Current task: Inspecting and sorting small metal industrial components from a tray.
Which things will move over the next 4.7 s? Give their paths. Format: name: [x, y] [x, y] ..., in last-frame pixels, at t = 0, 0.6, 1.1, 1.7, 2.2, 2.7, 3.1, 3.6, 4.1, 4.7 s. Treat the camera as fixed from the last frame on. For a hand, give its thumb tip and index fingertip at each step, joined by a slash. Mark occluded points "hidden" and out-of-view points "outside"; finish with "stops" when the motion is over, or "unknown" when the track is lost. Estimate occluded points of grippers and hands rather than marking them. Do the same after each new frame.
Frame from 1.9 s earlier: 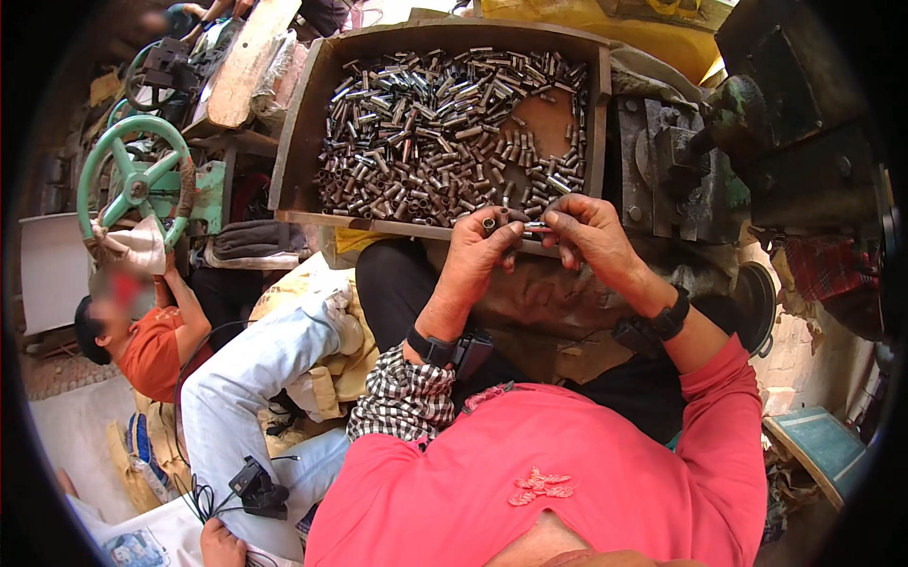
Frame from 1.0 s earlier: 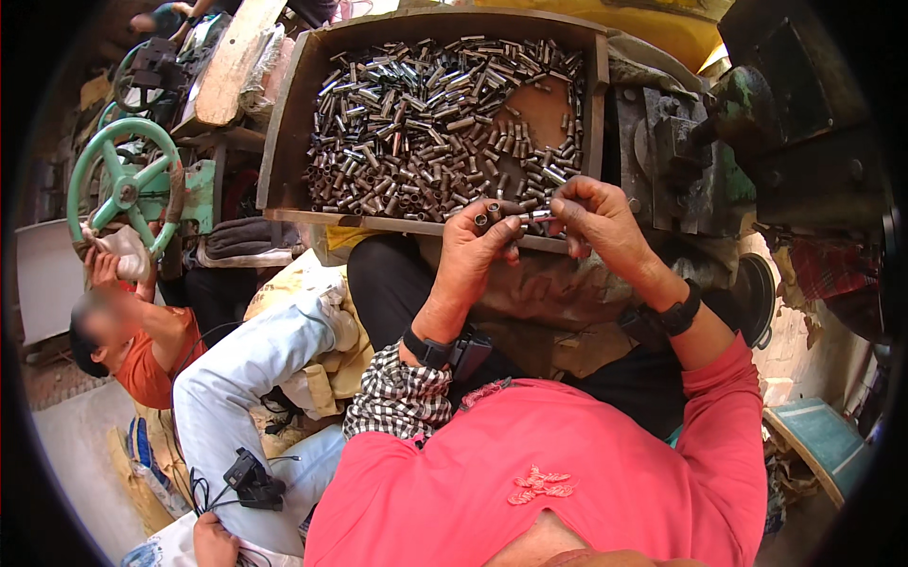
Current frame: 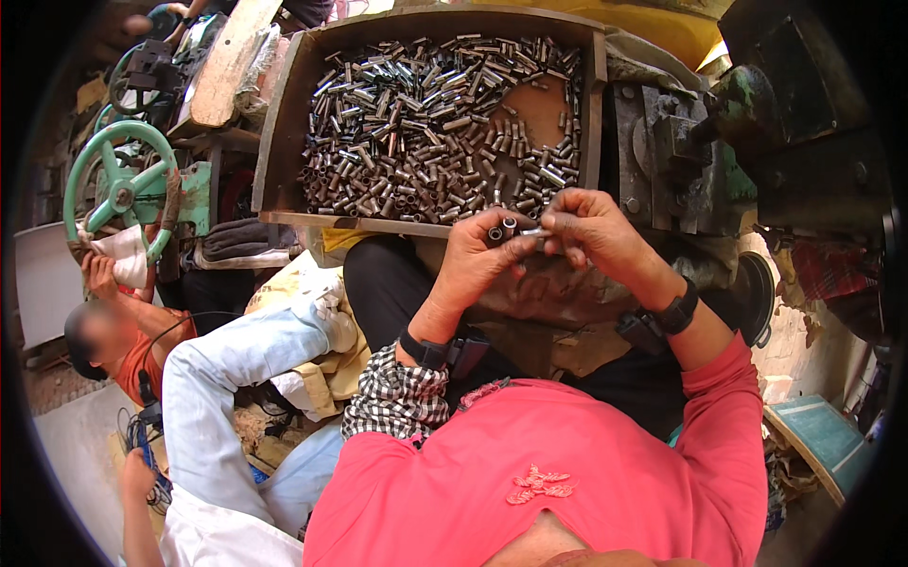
bunch of small metal sleeves: [502, 230] [509, 227] [504, 224] [394, 249] [346, 259] [341, 264] [343, 263] [344, 261] stops
few shiny metal sleeves: [536, 232] [536, 226] [535, 233] [553, 178] [556, 186] stops
left hand: [530, 240]/[529, 230] [531, 238]/[534, 228] [525, 231]/[531, 224] [409, 251]/[407, 237] [357, 254]/[356, 242] [348, 258]/[348, 246] [350, 257]/[348, 246] [352, 256]/[350, 246] [356, 254]/[353, 246] [361, 254]/[354, 244]
right hand: [550, 210]/[551, 217] [544, 225]/[547, 227] [543, 232]/[544, 230] [551, 216]/[558, 208] [556, 205]/[561, 205] stops

